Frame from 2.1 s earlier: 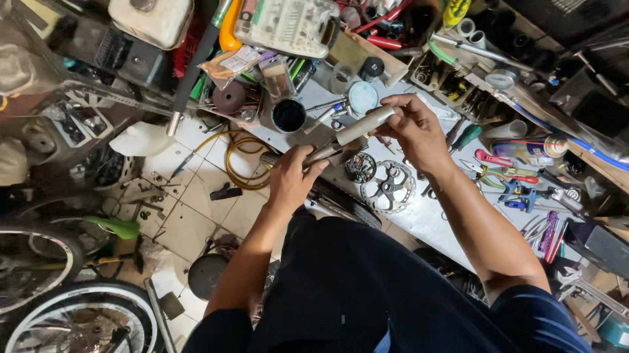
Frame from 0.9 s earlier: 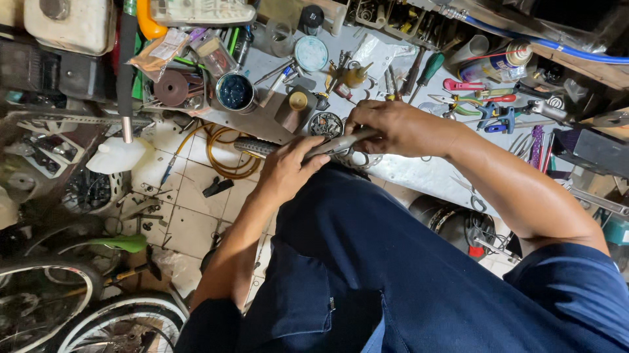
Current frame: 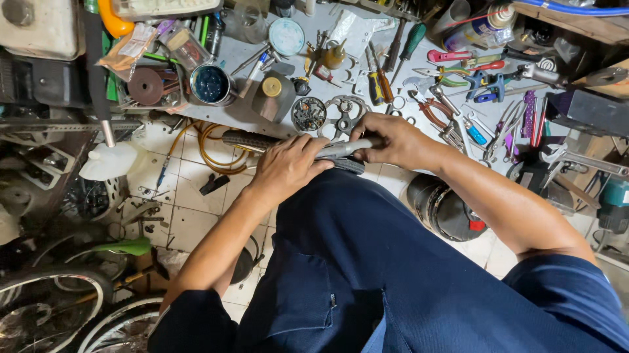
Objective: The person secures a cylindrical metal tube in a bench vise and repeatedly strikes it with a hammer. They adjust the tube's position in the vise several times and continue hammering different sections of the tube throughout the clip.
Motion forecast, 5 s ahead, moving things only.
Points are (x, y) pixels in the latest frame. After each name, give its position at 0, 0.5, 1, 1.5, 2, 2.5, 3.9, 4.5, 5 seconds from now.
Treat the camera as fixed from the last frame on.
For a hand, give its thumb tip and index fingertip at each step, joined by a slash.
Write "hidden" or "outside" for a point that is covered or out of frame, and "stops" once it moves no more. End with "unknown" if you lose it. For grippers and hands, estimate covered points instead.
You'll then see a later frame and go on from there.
short silver metal tube: (358, 146) (412, 159) (420, 208) (486, 247) (537, 257) (551, 244) (575, 229) (611, 250) (585, 242)
long steel tool with split end: (300, 157) (357, 160) (366, 193) (437, 227) (510, 242) (517, 220) (539, 217) (557, 236) (544, 232)
left hand: (331, 163)/(328, 140) (384, 173)/(386, 157) (391, 208)/(392, 196) (458, 246)/(462, 232) (530, 264)/(530, 250) (533, 241)/(535, 229) (568, 229)/(547, 219) (580, 253)/(574, 233) (570, 247)/(567, 229)
right hand: (356, 159)/(357, 139) (412, 167)/(412, 153) (416, 211)/(416, 198) (476, 261)/(477, 243) (551, 256)/(548, 254) (566, 239)/(559, 235) (596, 216)/(590, 214) outside/(620, 230) (598, 238)/(591, 233)

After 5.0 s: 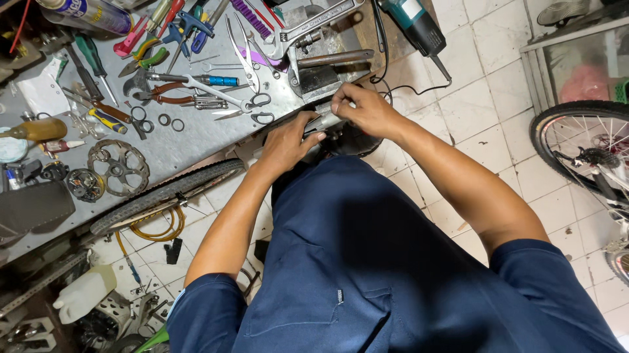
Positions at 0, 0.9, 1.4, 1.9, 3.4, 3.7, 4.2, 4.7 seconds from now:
short silver metal tube: (332, 118) (328, 107) (323, 106) (323, 103) (320, 103) (317, 107) stops
long steel tool with split end: (289, 140) (280, 123) (275, 122) (276, 122) (289, 117) (285, 124) (282, 118) (281, 119)
steel vise handle bar: (314, 139) (314, 139) (314, 139) (314, 139) (314, 139) (314, 139) (314, 143) (344, 140)
left hand: (321, 135)/(315, 115) (302, 125)/(297, 113) (303, 121)/(298, 110) (304, 117)/(295, 109) (309, 111)/(298, 105) (298, 118)/(293, 119) stops
right hand: (334, 106)/(334, 103) (329, 111)/(321, 100) (329, 109)/(324, 97) (327, 105)/(325, 94) (324, 108)/(321, 96) (328, 107)/(324, 96) (314, 151)/(309, 149) (348, 145)/(346, 141)

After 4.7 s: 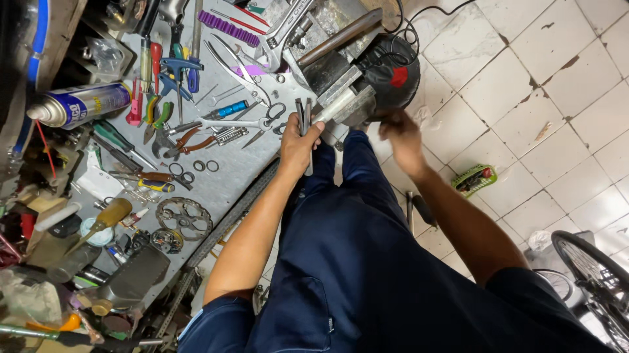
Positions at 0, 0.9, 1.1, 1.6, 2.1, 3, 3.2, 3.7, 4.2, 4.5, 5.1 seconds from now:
long steel tool with split end: (305, 129) (303, 124) (304, 124) (293, 139) (285, 157) (295, 141) (295, 139) (294, 137) (297, 137) (292, 145) (291, 146)
hammer with brown handle: (331, 44) (331, 44) (331, 44) (331, 44) (331, 44) (319, 66) (317, 79) (318, 120) (314, 121) (304, 97) (321, 107)
steel vise handle bar: (378, 118) (377, 120) (398, 104) (388, 101) stops
left hand: (320, 123)/(313, 121) (320, 122)/(314, 120) (320, 122)/(315, 121) (306, 134)/(298, 128) (306, 149)/(299, 144) (312, 142)/(302, 133) (309, 141)/(293, 128) (300, 137)/(301, 141) (308, 136)/(302, 139) (305, 145)/(296, 142) (308, 143)/(293, 139)
right hand: (385, 123)/(381, 118) (383, 115)/(379, 123) (408, 83)/(401, 98) (399, 67)/(397, 85) (419, 56)/(421, 54) (337, 61)/(346, 46) (339, 83)/(350, 65) (335, 117)/(326, 102) (331, 124)/(321, 104) (328, 99)/(317, 91) (339, 110)/(331, 101)

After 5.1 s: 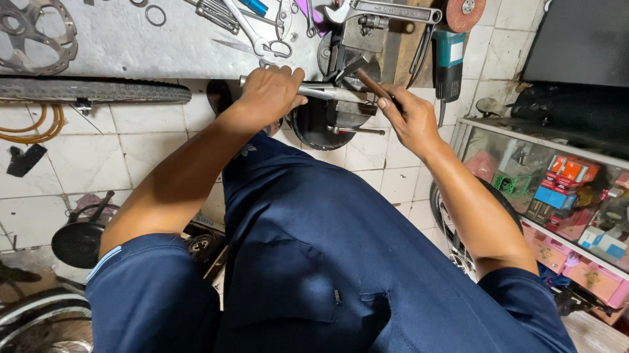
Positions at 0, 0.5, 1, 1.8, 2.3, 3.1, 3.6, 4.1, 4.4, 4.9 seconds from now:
hammer with brown handle: (370, 82) (356, 87) (351, 86) (378, 67) (381, 64) (376, 86) (354, 90) (350, 90) (353, 92) (368, 80)
left hand: (301, 99)/(293, 83) (300, 87)/(288, 84) (284, 78)/(285, 86) (283, 79)/(286, 86) (309, 96)/(292, 82) (302, 94)/(296, 80) stops
right hand: (381, 98)/(378, 86) (372, 102)/(369, 86) (367, 100)/(365, 81) (386, 90)/(384, 68) (387, 86)/(390, 84) (383, 106)/(385, 99) (371, 105)/(370, 93) (366, 105)/(378, 100) (369, 107)/(381, 103) (376, 101)/(377, 101)

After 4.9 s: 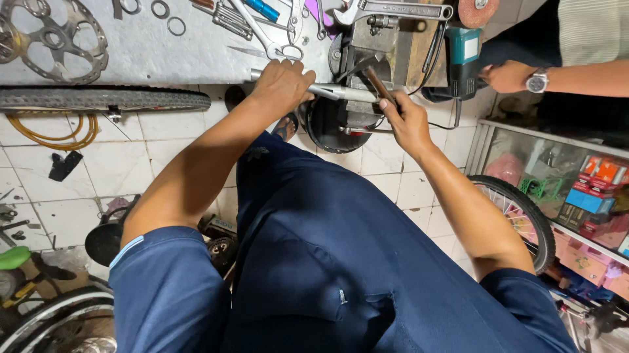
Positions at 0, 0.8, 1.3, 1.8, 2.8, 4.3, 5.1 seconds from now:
long steel tool with split end: (296, 84) (298, 84) (297, 84) (298, 83) (292, 110) (304, 88) (312, 91)
hammer with brown handle: (375, 82) (365, 86) (363, 82) (377, 69) (379, 66) (387, 74) (387, 74)
left hand: (310, 95)/(302, 81) (306, 89)/(299, 88) (296, 83)/(297, 88) (292, 78)/(296, 88) (297, 108)/(306, 94) (317, 99)/(317, 88) (330, 103)/(328, 94)
right hand: (384, 102)/(385, 102) (380, 100)/(385, 94) (378, 96)/(386, 92) (385, 87)/(391, 86) (389, 93)/(397, 80) (435, 113)/(427, 115) (395, 125)/(387, 132)

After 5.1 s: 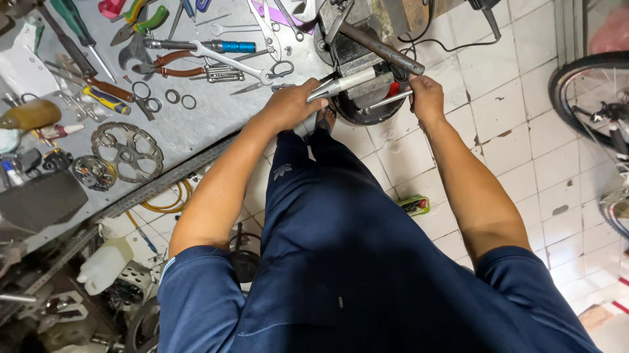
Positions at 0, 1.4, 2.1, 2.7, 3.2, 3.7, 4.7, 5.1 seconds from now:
hammer with brown handle: (370, 43) (370, 43) (370, 43) (370, 43) (370, 43) (370, 43) (361, 36) (363, 60)
steel vise handle bar: (389, 100) (336, 123) (378, 113) (381, 107) stops
left hand: (323, 101)/(320, 91) (339, 88)/(330, 92) (340, 92)/(331, 101) (324, 103)/(317, 93) (325, 102)/(314, 87) (325, 105)/(314, 93) (313, 105)/(303, 96) (313, 105)/(305, 97)
right hand: (412, 75)/(407, 86) (332, 127)/(341, 127) (383, 115)/(389, 121) (387, 108)/(389, 107) (395, 103)/(398, 106) (385, 104)/(390, 100) (379, 56)/(392, 50) (393, 74)/(399, 63)

